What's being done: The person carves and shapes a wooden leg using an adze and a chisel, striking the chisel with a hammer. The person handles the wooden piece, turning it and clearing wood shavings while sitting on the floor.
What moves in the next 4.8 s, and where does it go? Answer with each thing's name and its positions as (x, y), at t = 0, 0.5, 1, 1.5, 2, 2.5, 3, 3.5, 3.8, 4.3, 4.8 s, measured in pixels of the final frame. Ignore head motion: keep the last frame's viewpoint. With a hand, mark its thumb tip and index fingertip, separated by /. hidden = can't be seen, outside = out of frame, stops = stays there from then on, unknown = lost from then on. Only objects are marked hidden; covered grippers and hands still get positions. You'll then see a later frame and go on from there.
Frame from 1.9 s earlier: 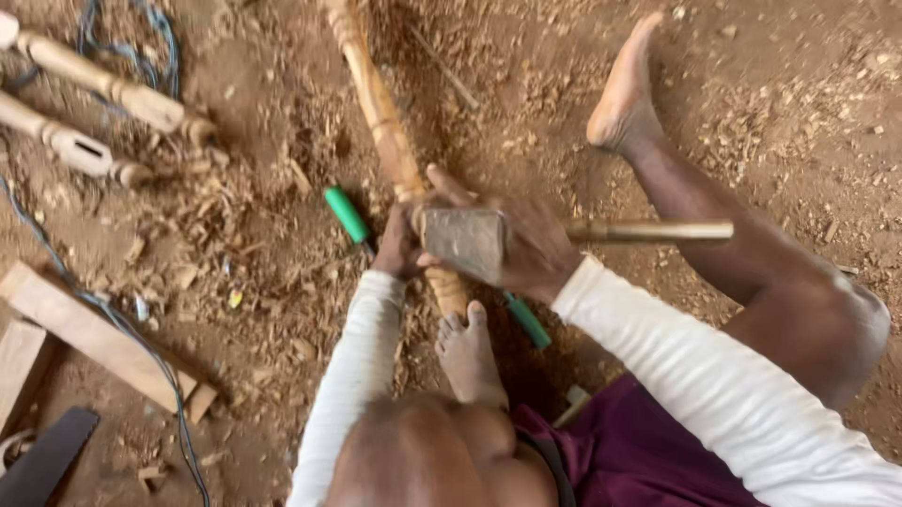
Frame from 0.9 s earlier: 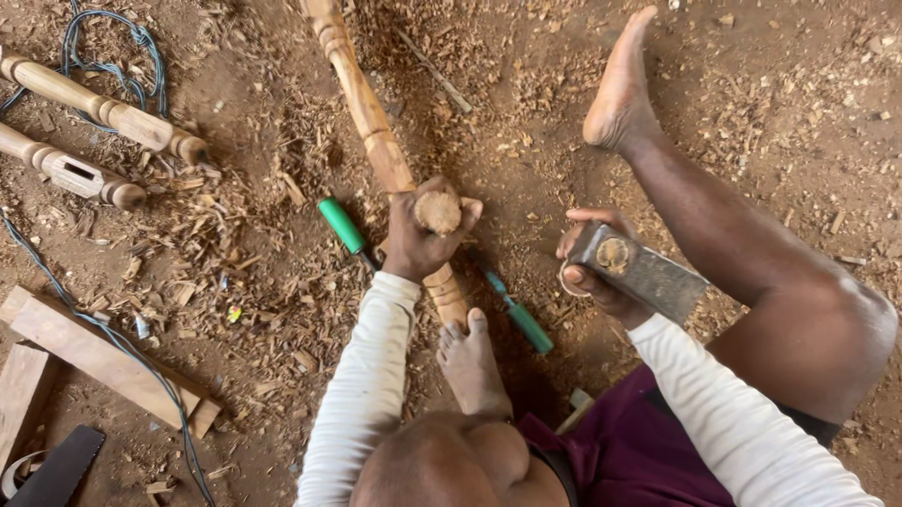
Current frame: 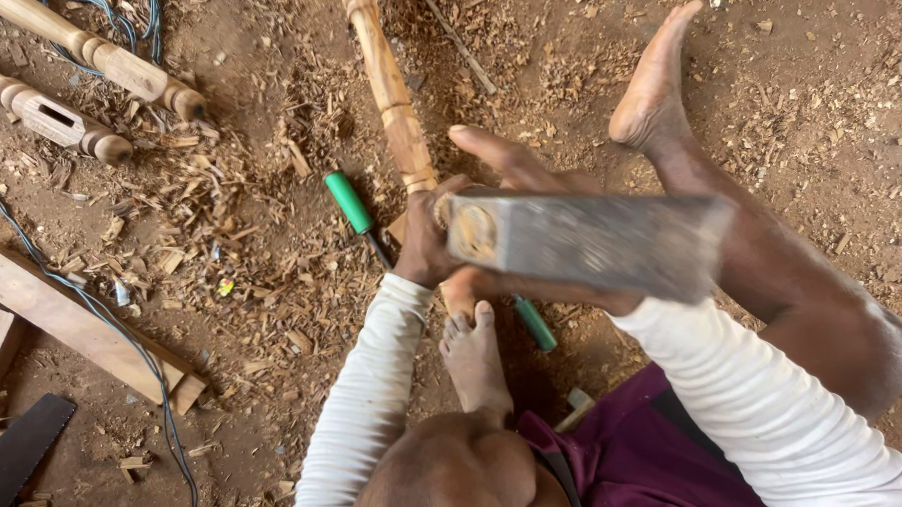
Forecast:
adze with wooden handle: (571, 242) (526, 238) (572, 277) (640, 263) (648, 282) (541, 251) (591, 252) (694, 215) (693, 212) (699, 217) (708, 219)
wide chisel with dark green handle: (445, 211) (457, 235) (464, 251) (518, 184) (606, 236) (535, 260) (486, 277) (339, 225) (290, 290) stops
narrow chisel with bright green handle: (361, 221) (361, 221) (361, 221) (361, 221) (361, 221) (361, 221) (361, 221) (361, 221) (352, 210) (356, 207) (393, 233)
left hand: (486, 240)/(458, 181) (474, 237)/(455, 193) (471, 230)/(457, 197) (470, 159)/(453, 158) (483, 203)/(465, 178) (458, 231)/(429, 183) (462, 239)/(458, 222) (356, 217)/(312, 206) (367, 216)/(328, 203) (385, 182)/(379, 180) (442, 198)/(429, 206)
right hand: (463, 270)/(467, 154) (441, 277)/(446, 219) (479, 292)/(458, 225) (563, 275)/(574, 198) (580, 286)/(590, 212) (447, 295)/(432, 200) (516, 275)/(520, 195) (654, 223)/(640, 176) (658, 220)/(642, 177) (668, 223)/(651, 177) (676, 221)/(660, 176)

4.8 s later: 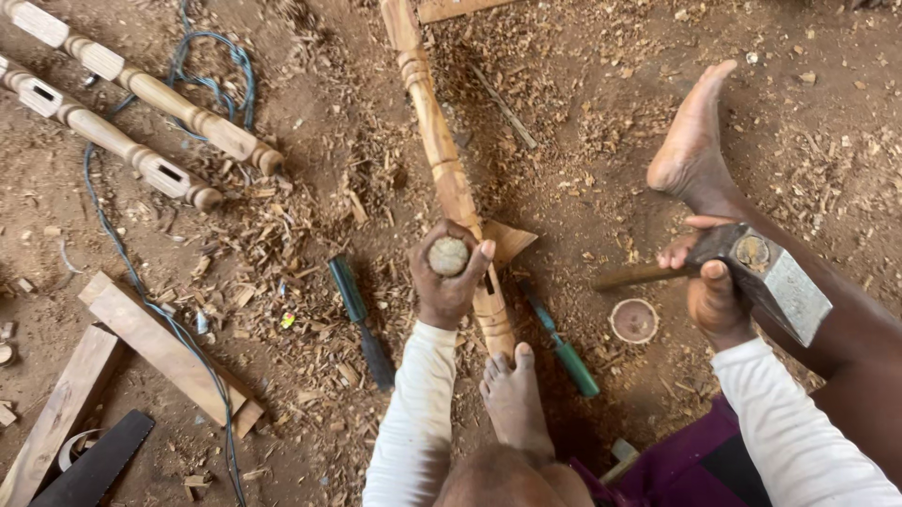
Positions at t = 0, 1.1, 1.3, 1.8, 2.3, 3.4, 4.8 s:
adze with wooden handle: (744, 265) (594, 253) (577, 257) (644, 272) (645, 283) (692, 253) (548, 312)
narrow chisel with bright green handle: (452, 262) hidden hidden (492, 269) (496, 325) (395, 261) hidden
left hand: (483, 239)/(471, 246) (520, 268)/(508, 259) (515, 279)/(502, 260) (512, 286)/(485, 249) (526, 292)/(507, 285) (472, 280)/(414, 253) (515, 317)/(508, 295)
right hand: (710, 266)/(694, 223) (514, 293)/(516, 214) (482, 313)/(476, 281) (505, 326)/(499, 236) (573, 297)/(572, 226) (679, 279)/(657, 232) (453, 368)/(447, 293)

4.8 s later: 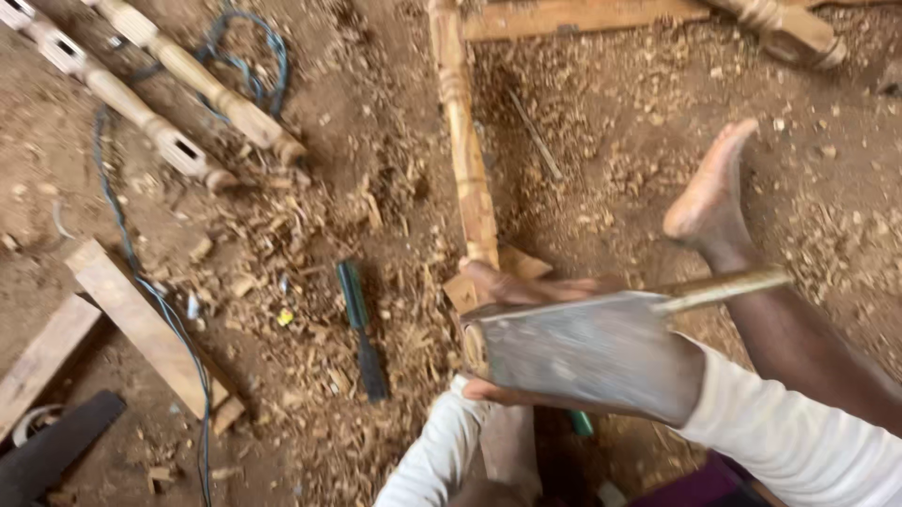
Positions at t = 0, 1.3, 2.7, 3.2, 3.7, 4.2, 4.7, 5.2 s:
adze with wooden handle: (599, 338) (731, 331) (771, 352) (768, 353) (565, 316) (574, 361) (667, 323) (719, 341)
narrow chisel with bright green handle: hidden (490, 291) (477, 282) (479, 291) (473, 277) (469, 267) (465, 257) (492, 216)
left hand: (527, 326)/(521, 303) (537, 281)/(514, 260) (505, 274)/(482, 250) (514, 271)/(495, 261) (515, 265)/(503, 252) (500, 298)/(484, 273) (497, 244)/(482, 252) (510, 219)/(497, 218)
right hand: (492, 383)/(491, 304) (670, 343)/(672, 275) (721, 354)/(719, 294) (713, 351)/(711, 293) (545, 303)/(521, 283) (521, 331)/(534, 272) (592, 330)/(607, 244) (635, 333)/(647, 264)

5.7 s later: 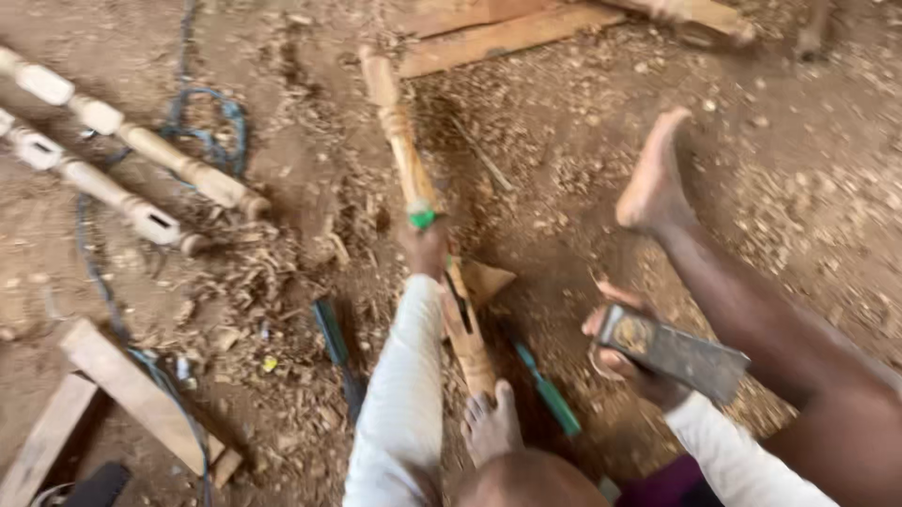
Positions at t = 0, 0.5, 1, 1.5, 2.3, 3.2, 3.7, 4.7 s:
adze with wooden handle: (662, 349) (668, 353) (684, 347) (689, 340) (686, 348) (685, 366) (627, 374) (512, 332)
narrow chisel with bright green handle: (428, 237) (452, 234) (379, 230) (386, 290) (375, 291) (432, 288) (455, 288) hidden
left hand: (439, 209)/(433, 206) (450, 202)/(454, 207) (407, 226)/(403, 220) (406, 268)/(397, 272) (357, 272)/(349, 273) (464, 273)/(451, 276) (488, 277)/(476, 272) (450, 246)/(455, 244)
right hand: (597, 350)/(603, 281) (596, 356)/(601, 289) (623, 346)/(623, 284) (633, 346)/(631, 285) (627, 353)/(631, 292) (620, 365)/(631, 304) (530, 379)/(559, 291) (461, 316)/(485, 277)

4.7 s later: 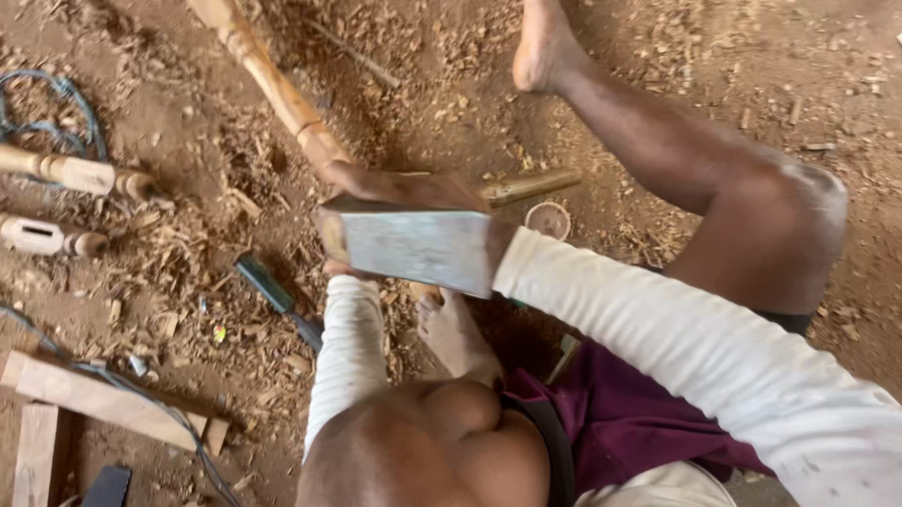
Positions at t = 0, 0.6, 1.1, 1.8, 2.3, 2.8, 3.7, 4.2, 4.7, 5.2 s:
adze with wooden handle: (430, 242) (433, 220) (441, 201) (571, 176) (600, 171) (617, 167) (625, 166) (645, 183) (604, 169) (609, 167)
narrow chisel with bright green handle: hidden hidden hidden (345, 181) (316, 157) (301, 219) (354, 175) (319, 163) (321, 236) (331, 237)
left hand: (352, 179)/(359, 175) (348, 182)/(355, 181) (346, 175)/(354, 176) (334, 136)/(330, 139) (312, 109)/(318, 133) (339, 188)/(304, 182) (363, 134)/(359, 144) (326, 138)/(323, 145) (335, 200)/(333, 211) (349, 197)/(344, 218)
right hand: (370, 242)/(386, 196) (358, 246)/(371, 208) (350, 252)/(346, 186) (508, 195)/(506, 153) (550, 191)/(550, 127) (574, 184)/(562, 157) (592, 183)/(586, 132) (598, 191)/(590, 145) (567, 190)/(557, 140) (574, 193)/(566, 139)

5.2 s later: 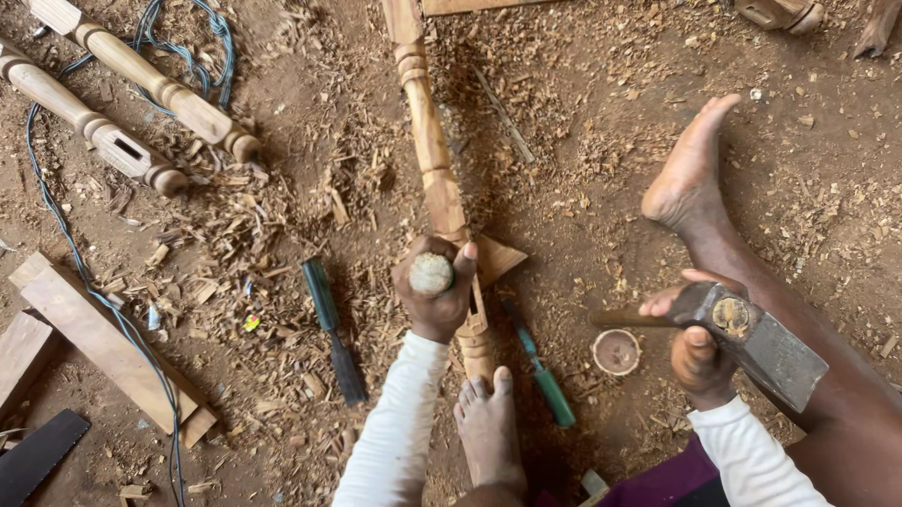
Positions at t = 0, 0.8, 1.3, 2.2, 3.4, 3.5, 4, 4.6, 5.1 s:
adze with wooden handle: (737, 328) (747, 337) (735, 284) (717, 303) (709, 370) (668, 390) (527, 290) (525, 310) (545, 295)
narrow chisel with bright green handle: (434, 276) (446, 219) (368, 243) (442, 245) (454, 293) (458, 300) hidden hidden hidden
left hand: (471, 246)/(454, 263) (459, 183)/(453, 187) (400, 222)/(388, 230) (471, 247)/(441, 214) (497, 289)/(481, 285) (497, 295)/(481, 290) (490, 270)/(450, 225) (494, 284)/(466, 236) (498, 270)/(468, 222)
right hand: (696, 339)/(692, 275) (706, 340)/(697, 290) (777, 306)/(740, 269) (756, 324)/(727, 286) (603, 367)/(623, 302) (556, 374)/(569, 329) (473, 319)/(497, 280) (460, 341)/(482, 279) (477, 322)/(485, 281)

